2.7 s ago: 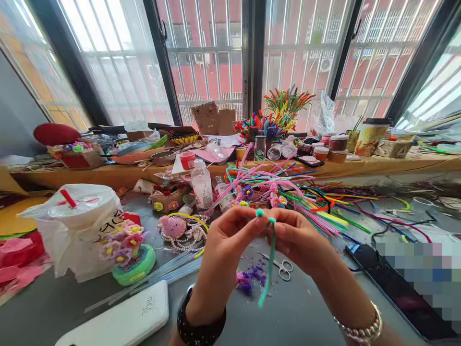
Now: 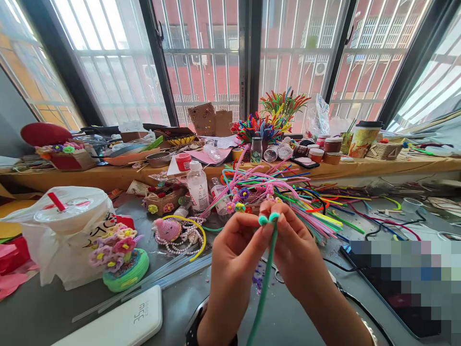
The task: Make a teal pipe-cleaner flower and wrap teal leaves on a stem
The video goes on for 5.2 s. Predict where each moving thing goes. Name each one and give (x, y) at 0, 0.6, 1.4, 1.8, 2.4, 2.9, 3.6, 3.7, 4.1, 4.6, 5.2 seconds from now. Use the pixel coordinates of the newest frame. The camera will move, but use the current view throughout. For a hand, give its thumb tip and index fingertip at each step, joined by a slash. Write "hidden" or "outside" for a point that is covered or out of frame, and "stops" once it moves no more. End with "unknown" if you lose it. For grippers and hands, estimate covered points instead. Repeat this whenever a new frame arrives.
teal pipe cleaner: (274, 229) (270, 225) (282, 243) (278, 248) (273, 246) (273, 245) (269, 232) (270, 228) stops
left hand: (273, 226)/(266, 229) (273, 225)/(268, 222) (286, 253)/(275, 251) (291, 259)/(277, 243) (286, 258)/(254, 232) (283, 255)/(250, 230) (279, 246)/(254, 218) (278, 245)/(252, 212) (266, 245)/(251, 220) (262, 238)/(243, 231) (266, 233)/(241, 220)
right hand: (279, 219)/(276, 220) (277, 214)/(272, 218) (293, 244)/(281, 239) (293, 254)/(289, 247) (291, 251)/(286, 252) (284, 249)/(283, 253) (276, 229)/(283, 246) (275, 223)/(282, 239) (275, 220)/(282, 239) (280, 220)/(286, 240) (298, 204)/(285, 231)

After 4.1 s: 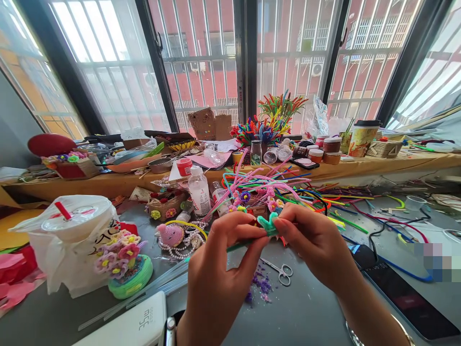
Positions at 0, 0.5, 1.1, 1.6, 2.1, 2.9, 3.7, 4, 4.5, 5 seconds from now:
teal pipe cleaner: (269, 228) (272, 228) (270, 230) (271, 234) (274, 235) (274, 229) (259, 226) (266, 247) (261, 231) (264, 228)
left hand: (266, 247)/(251, 223) (263, 241)/(243, 235) (266, 236)/(241, 224) (266, 238)/(243, 232) (267, 244)/(247, 235) (273, 237)/(253, 222) (268, 232)/(264, 218) (269, 246)/(265, 248) (262, 232)/(258, 221) (254, 228)/(260, 221)
right hand: (275, 222)/(282, 241) (279, 223)/(286, 242) (296, 207)/(285, 234) (276, 226)/(282, 244) (278, 230)/(281, 239) (284, 217)/(274, 219) (269, 239)/(262, 228) (271, 246)/(268, 251) (282, 234)/(264, 237) (271, 235)/(268, 236)

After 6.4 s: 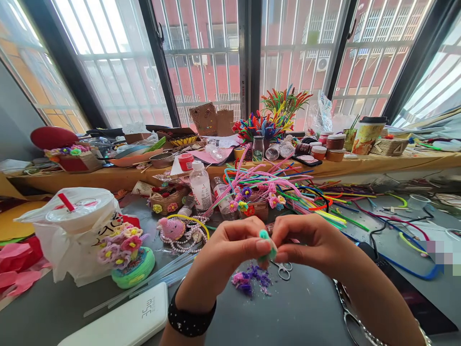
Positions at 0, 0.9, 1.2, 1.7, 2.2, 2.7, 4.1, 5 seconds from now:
teal pipe cleaner: (267, 244) (272, 235) (267, 227) (270, 229) (272, 237) (274, 235) (273, 234) (267, 208)
left hand: (272, 245)/(271, 253) (276, 228)/(275, 234) (266, 217)/(265, 224) (268, 223)/(271, 220) (268, 234)/(263, 231) (270, 231)/(259, 214) (265, 226)/(257, 217) (266, 224)/(254, 210)
right hand: (272, 256)/(274, 257) (284, 239)/(283, 242) (277, 240)/(275, 244) (278, 232)/(278, 237) (280, 248)/(278, 249) (282, 240)/(282, 242) (285, 237)/(280, 246) (273, 216)/(271, 214)

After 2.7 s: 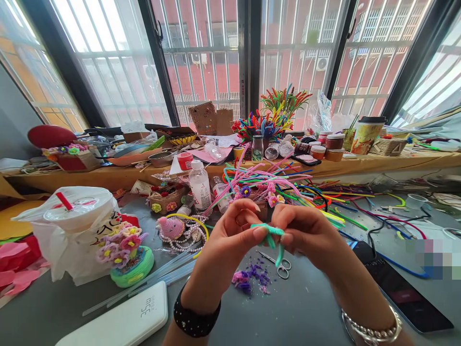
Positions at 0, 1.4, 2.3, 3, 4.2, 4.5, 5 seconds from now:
teal pipe cleaner: (273, 234) (272, 233) (266, 207) (264, 227) (262, 224) stops
left hand: (268, 230)/(258, 213) (264, 225)/(256, 216) (265, 223)/(253, 209) (257, 231)/(268, 220) (255, 222)/(260, 220) (262, 221)/(267, 215) (265, 221)/(265, 221)
right hand: (280, 238)/(281, 241) (284, 236)/(279, 245) (272, 215)/(270, 213) (271, 232)/(272, 233) (267, 232)/(267, 233) (266, 225)/(267, 227) (265, 229)/(265, 231)

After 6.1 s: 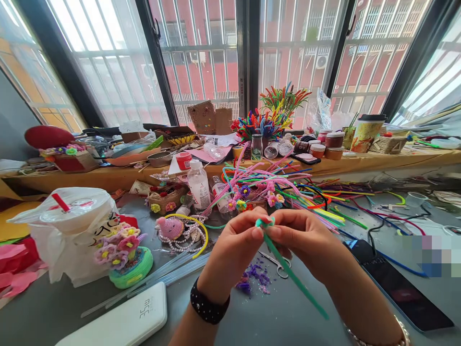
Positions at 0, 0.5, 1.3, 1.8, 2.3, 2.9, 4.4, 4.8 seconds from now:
teal pipe cleaner: (265, 231) (264, 243) (268, 245) (266, 226) (263, 218) (263, 219) stops
left hand: (264, 229)/(269, 226) (262, 241)/(262, 239) (264, 238)/(265, 241) (270, 226)/(265, 220) (263, 218)/(256, 203) (262, 219)/(252, 223) stops
right hand: (267, 234)/(270, 244) (263, 244)/(267, 250) (274, 249)/(270, 247) (271, 219)/(268, 222) (271, 223)/(272, 208) (269, 228)/(267, 221) (268, 226)/(272, 226) (268, 229)/(274, 229)

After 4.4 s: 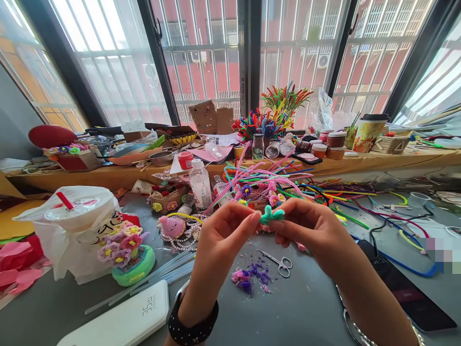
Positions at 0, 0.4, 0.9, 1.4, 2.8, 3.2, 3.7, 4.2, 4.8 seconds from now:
teal pipe cleaner: (269, 217) (269, 219) (268, 220) (269, 229) (268, 213) (267, 212) (266, 217) (270, 211) (263, 219)
left hand: (260, 215)/(257, 221) (262, 217)/(254, 221) (262, 218)/(265, 240) (268, 231)/(269, 224) (269, 220)/(263, 216) (270, 222)/(264, 217) (270, 226)/(254, 210) (270, 224)/(276, 232) (263, 223)/(260, 216)
right hand: (270, 225)/(275, 225) (270, 227)/(277, 228) (269, 234)/(268, 227) (268, 245)/(268, 234) (271, 218)/(274, 220) (271, 216)/(275, 218) (267, 222)/(272, 226) (276, 209)/(281, 221) (271, 216)/(270, 231)

